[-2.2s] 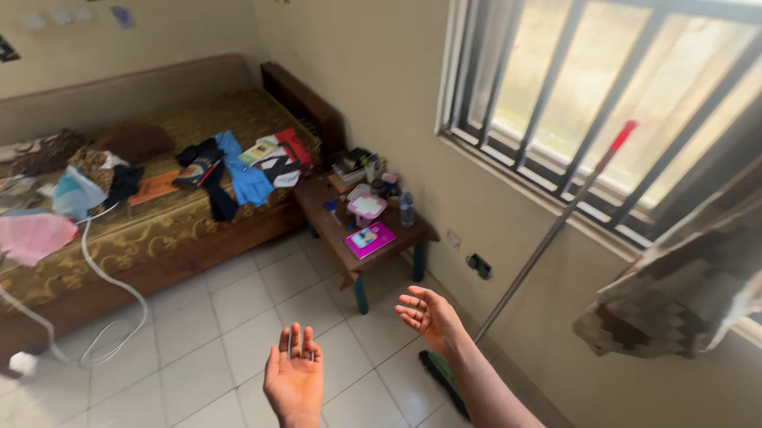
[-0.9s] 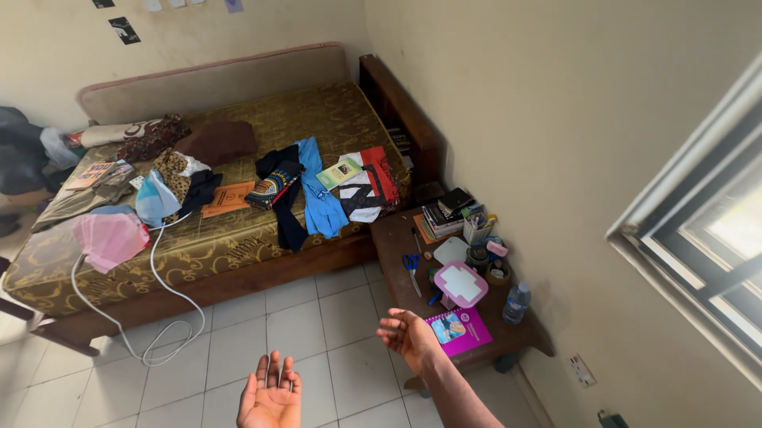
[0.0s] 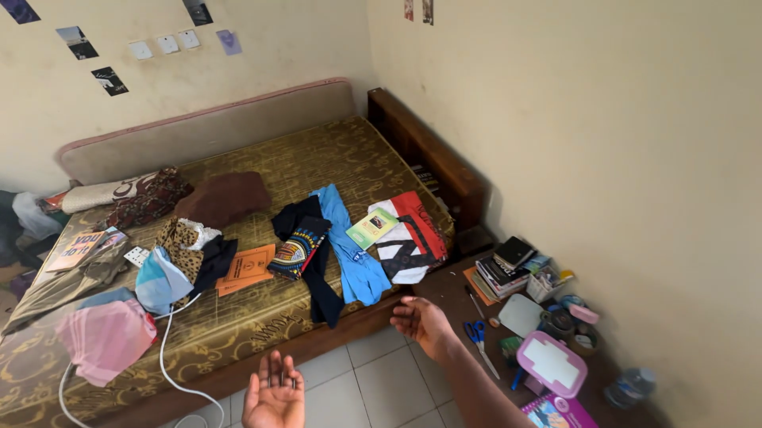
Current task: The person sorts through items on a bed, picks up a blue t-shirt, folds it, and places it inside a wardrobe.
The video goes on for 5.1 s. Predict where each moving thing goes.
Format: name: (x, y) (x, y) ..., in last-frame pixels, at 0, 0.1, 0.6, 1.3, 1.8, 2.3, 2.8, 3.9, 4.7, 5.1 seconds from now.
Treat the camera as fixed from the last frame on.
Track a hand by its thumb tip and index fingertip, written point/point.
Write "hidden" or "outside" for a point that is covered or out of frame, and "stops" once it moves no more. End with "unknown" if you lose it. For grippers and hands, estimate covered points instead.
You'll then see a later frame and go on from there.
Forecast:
green paperback book: (371, 227) (371, 227) (371, 227) (367, 216) (382, 242) (372, 218) (260, 161) outside outside outside
left hand: (253, 376)/(267, 357) (248, 376)/(263, 358) (208, 334)/(221, 319) (234, 170)/(247, 167) (259, 191)/(270, 191) (233, 198)/(246, 197) (134, 206)/(150, 200) outside outside outside
right hand: (411, 299)/(404, 300) (404, 298)/(397, 300) (365, 267)/(361, 270) (354, 211)/(354, 213) (369, 242)/(371, 246) (362, 211)/(366, 210) (265, 154)/(265, 143) outside outside outside

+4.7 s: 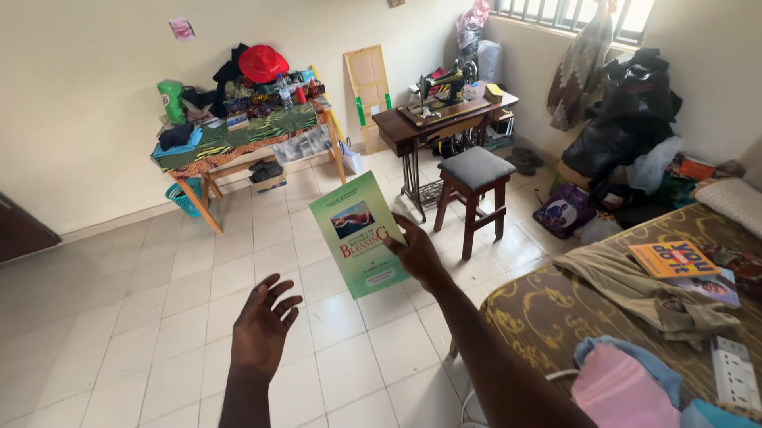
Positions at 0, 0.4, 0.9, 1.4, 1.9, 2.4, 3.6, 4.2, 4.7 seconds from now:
green paperback book: (361, 234) (350, 197) (304, 140) (279, 138) (254, 127) (238, 128) (185, 91) (189, 73) (228, 96)
left hand: (262, 288)/(278, 278) (274, 233)/(287, 228) (272, 158)/(289, 159) (271, 148)/(276, 147) (247, 133)/(250, 134) (234, 134)/(235, 134) (182, 95)/(182, 97) (184, 78)/(186, 82) (156, 88)/(156, 91)
right hand: (385, 239)/(385, 213) (369, 200)/(376, 179) (321, 143)/(327, 130) (294, 137)/(298, 133) (297, 115)/(296, 115) (285, 113)/(286, 114) (212, 81)/(216, 85) (200, 72)/(200, 76) (233, 95)/(236, 98)

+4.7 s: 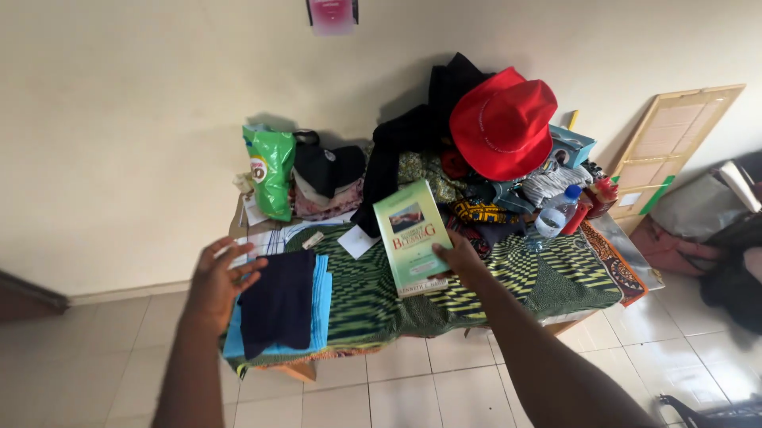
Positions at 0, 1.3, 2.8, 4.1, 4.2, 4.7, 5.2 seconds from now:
green paperback book: (413, 233) (414, 255) hidden hidden hidden hidden hidden
left hand: (236, 248)/(233, 241) (278, 242)/(275, 240) unknown
right hand: (431, 243)/(431, 236) (408, 238)/(411, 232) unknown

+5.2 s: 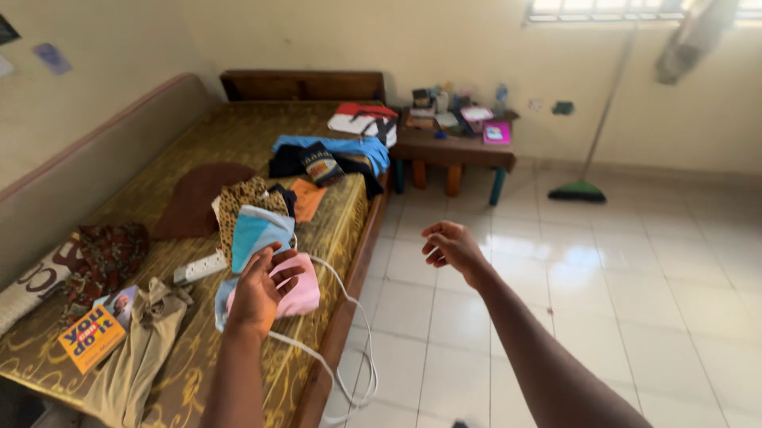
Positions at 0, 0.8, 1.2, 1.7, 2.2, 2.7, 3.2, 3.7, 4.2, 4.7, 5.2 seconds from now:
orange report booklet: (306, 199) (306, 199) (306, 199) (306, 199) (306, 199) (306, 199) (309, 209) (298, 173) (264, 108) (246, 183) (229, 332)
left hand: (264, 252)/(278, 245) (278, 184)/(284, 184) (250, 133)/(256, 133) (219, 118)/(226, 121) (198, 98)/(202, 102) (197, 123)/(203, 130) (201, 159)/(207, 164) (208, 156)/(212, 160) (165, 176)/(166, 173) (173, 334)/(171, 341) outside
right hand: (430, 238)/(424, 238) (390, 170)/(386, 173) (361, 132)/(359, 135) (323, 129)/(321, 130) (303, 145)/(302, 147) (307, 187)/(305, 185) (311, 202)/(312, 192) (301, 169)/(296, 166) (275, 100)/(274, 100) (230, 161)/(227, 165) (154, 325)/(151, 330)

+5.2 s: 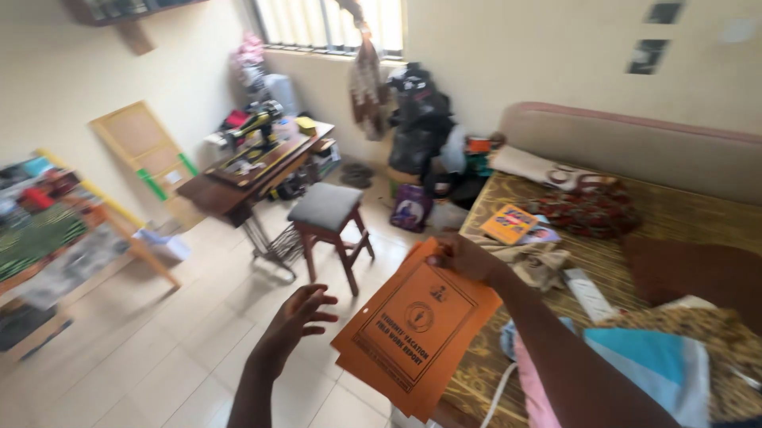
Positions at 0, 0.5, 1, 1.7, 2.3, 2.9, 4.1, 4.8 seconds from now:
orange report booklet: (417, 323) (294, 278) (200, 225) (137, 153) (127, 164) (117, 177) (119, 200) (92, 201)
orange report booklet: hidden hidden hidden hidden hidden (179, 153) (227, 201) (213, 184)
left hand: (319, 292)/(327, 288) (268, 251)/(272, 256) (159, 214)/(172, 220) (98, 151)/(111, 152) (95, 162)/(111, 176) (89, 160)/(98, 166) (94, 182)/(106, 192) (59, 185)/(73, 194)
right hand: (428, 260)/(429, 259) (286, 216)/(281, 208) (273, 177)/(275, 178) (180, 150)/(180, 159) (162, 152)/(160, 159) (205, 150)/(203, 152) (245, 192)/(249, 194) (230, 162)/(239, 162)

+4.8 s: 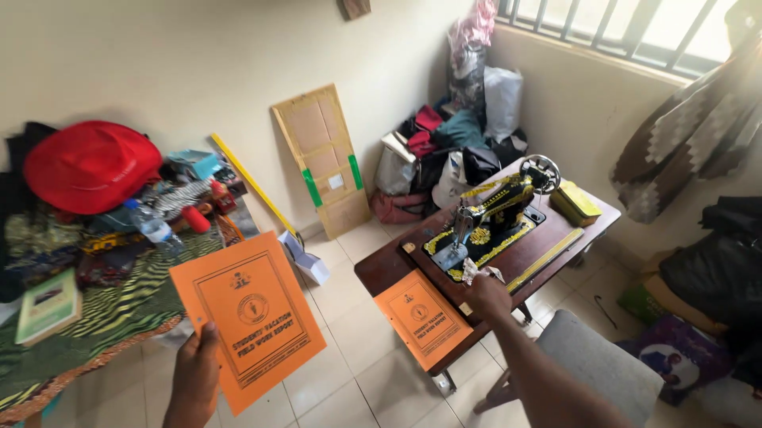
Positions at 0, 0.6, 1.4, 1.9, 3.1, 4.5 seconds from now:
orange report booklet: (250, 319) (224, 303) (261, 263) (390, 259) (422, 312) (424, 339)
left hand: (210, 325)/(226, 325) (155, 340)/(187, 323) (204, 305)/(228, 288) (253, 294)/(272, 294) (301, 289)/(314, 295) (393, 278)/(415, 284)
right hand: (463, 291)/(476, 290) (384, 243)/(385, 242) (330, 271)/(319, 269) (432, 258)/(425, 252) (461, 313)/(452, 303) (629, 330)/(591, 319)

